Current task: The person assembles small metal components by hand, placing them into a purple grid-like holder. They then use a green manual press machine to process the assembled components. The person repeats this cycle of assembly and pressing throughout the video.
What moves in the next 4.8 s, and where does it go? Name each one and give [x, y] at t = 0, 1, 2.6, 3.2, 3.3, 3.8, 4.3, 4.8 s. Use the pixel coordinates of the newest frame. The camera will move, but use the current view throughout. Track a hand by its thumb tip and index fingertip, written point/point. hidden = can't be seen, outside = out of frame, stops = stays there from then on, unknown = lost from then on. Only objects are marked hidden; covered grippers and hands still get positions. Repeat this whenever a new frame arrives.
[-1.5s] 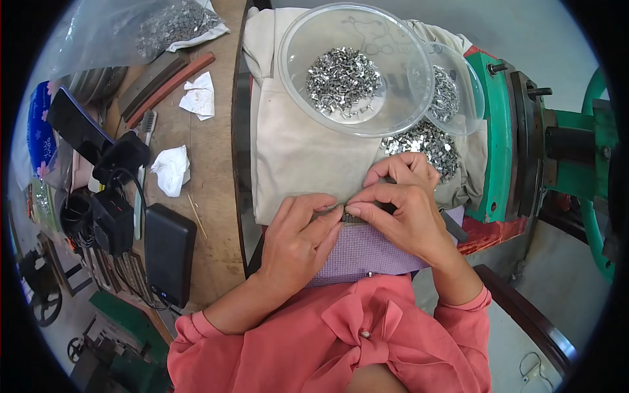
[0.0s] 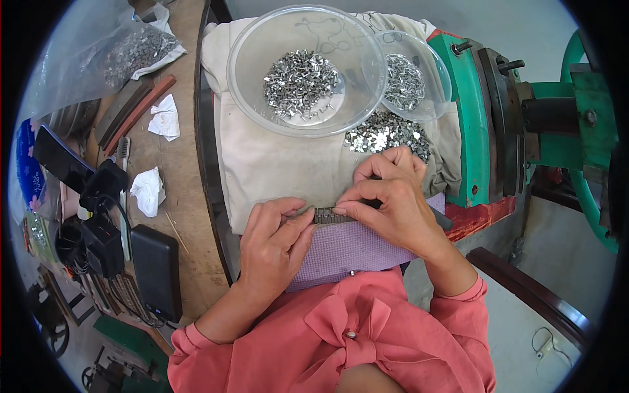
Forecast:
right hand: [342, 215]/[346, 203] [358, 213]/[364, 201] [384, 210]/[386, 199] [391, 207]/[393, 201] [393, 207]/[395, 200] [433, 106]/[435, 96] [350, 210]/[353, 199] [348, 214]/[351, 203]

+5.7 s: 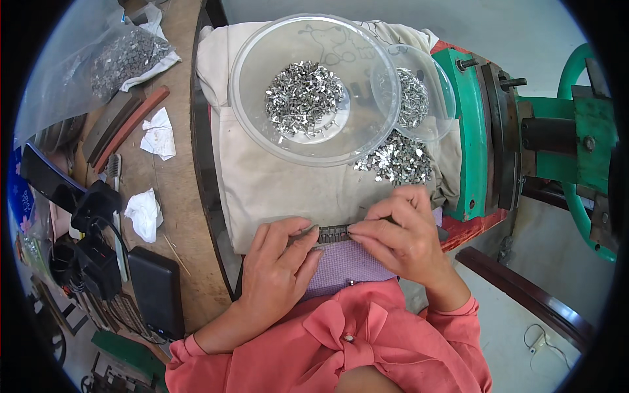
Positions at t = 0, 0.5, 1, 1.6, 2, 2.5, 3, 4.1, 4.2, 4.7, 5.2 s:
right hand: [360, 237]/[358, 227] [355, 242]/[352, 233] [359, 243]/[359, 235] [354, 241]/[352, 233] [356, 242]/[354, 234] [356, 242]/[355, 234] [357, 243]/[355, 235] [356, 240]/[354, 232] [356, 240]/[354, 233] [361, 227]/[362, 218] [369, 220]/[371, 211]

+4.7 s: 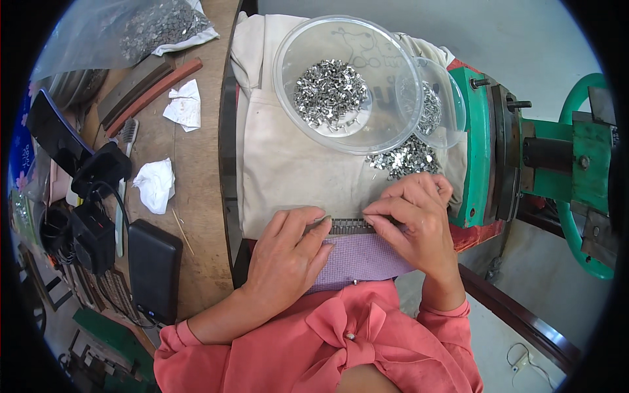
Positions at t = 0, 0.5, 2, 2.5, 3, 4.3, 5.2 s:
dark slotted metal jig bar: [355, 226] [358, 226] [344, 222] [344, 223] [345, 224] [345, 222] [355, 241]
flat gray metal strip: hidden hidden [427, 232] [426, 234] [410, 234] [354, 227] [365, 240]
left hand: [324, 249]/[328, 222] [322, 247]/[325, 223] [303, 234]/[306, 222] [303, 235]/[305, 222] [305, 237]/[307, 224] [322, 230]/[312, 230] [315, 247]/[324, 233]
right hand: [370, 223]/[372, 214] [379, 217]/[381, 208] [423, 247]/[437, 230] [421, 245]/[432, 234] [407, 245]/[421, 233] [370, 237]/[376, 219] [380, 248]/[391, 234]

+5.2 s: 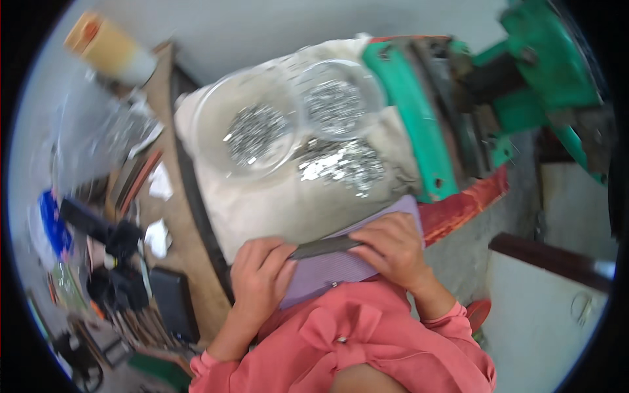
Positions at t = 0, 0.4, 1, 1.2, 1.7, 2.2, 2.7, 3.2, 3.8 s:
dark slotted metal jig bar: [323, 249] [381, 237] [492, 192] [488, 196] [478, 148] [473, 148] [466, 150] [469, 151] [452, 115]
flat gray metal strip: [324, 246] [383, 234] [494, 191] [490, 194] [480, 146] [475, 147] [467, 149] [470, 150] [454, 114]
left hand: [291, 262]/[290, 248] [322, 245]/[333, 227] [472, 157]/[474, 152] [472, 161]/[471, 156] [454, 178]/[474, 154] [444, 177]/[473, 157] [442, 186]/[447, 115] [448, 179]/[450, 113] [445, 135]/[436, 74]
right hand: [355, 249]/[356, 234] [395, 242]/[407, 229] [477, 206]/[490, 205] [471, 207]/[484, 206] [480, 174]/[488, 157] [478, 141]/[471, 138] [560, 176]/[570, 173] unknown

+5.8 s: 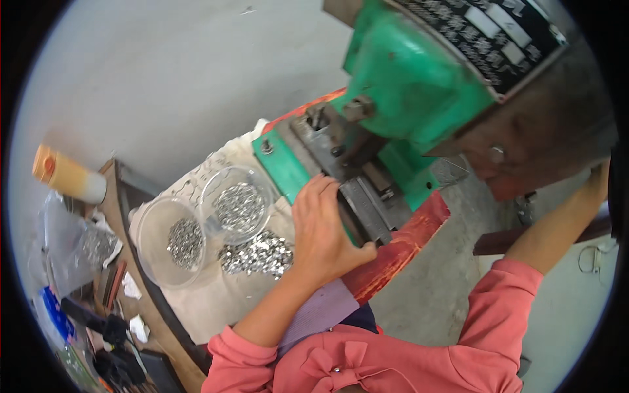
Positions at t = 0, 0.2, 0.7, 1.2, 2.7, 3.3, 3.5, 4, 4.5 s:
dark slotted metal jig bar: [363, 211] [370, 215] [372, 210] [372, 210] [167, 221] [290, 323] [290, 324] [269, 322] [274, 322]
flat gray metal strip: [365, 209] [372, 213] [375, 209] [375, 209] [166, 208] [345, 290] [353, 282] hidden hidden
left hand: [363, 237]/[338, 181] [367, 242]/[343, 185] [359, 248]/[336, 187] [367, 243]/[350, 179] [159, 237]/[158, 213] [272, 327]/[284, 321] [278, 331]/[275, 320] [253, 329]/[242, 318] [152, 333]/[136, 322]

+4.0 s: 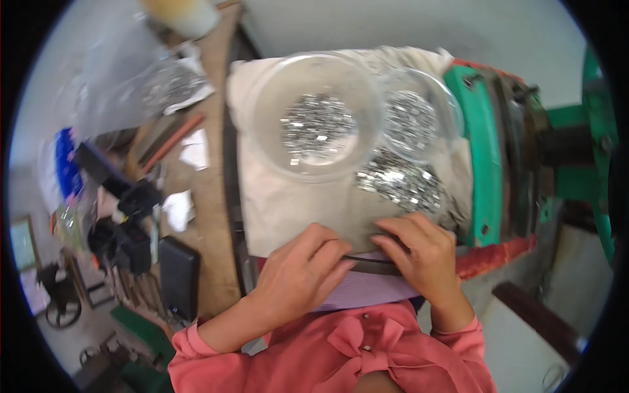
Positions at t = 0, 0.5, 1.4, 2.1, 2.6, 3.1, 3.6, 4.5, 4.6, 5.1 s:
crumpled white tissue: [178, 210] [184, 202] [403, 375] [371, 306] [355, 273] [364, 256] [359, 280] hidden hidden hidden
left hand: [345, 266]/[345, 250] [191, 222]/[177, 201] [377, 381]/[380, 370] outside [327, 280]/[339, 264] [346, 275]/[354, 242] [332, 267]/[342, 247] outside outside outside/[411, 374]
right hand: [380, 241]/[386, 227] [380, 232]/[382, 220] [398, 357]/[393, 340] outside/[418, 391] [402, 265]/[378, 239] [380, 258]/[376, 231] [373, 289]/[372, 285] outside outside [508, 381]/outside

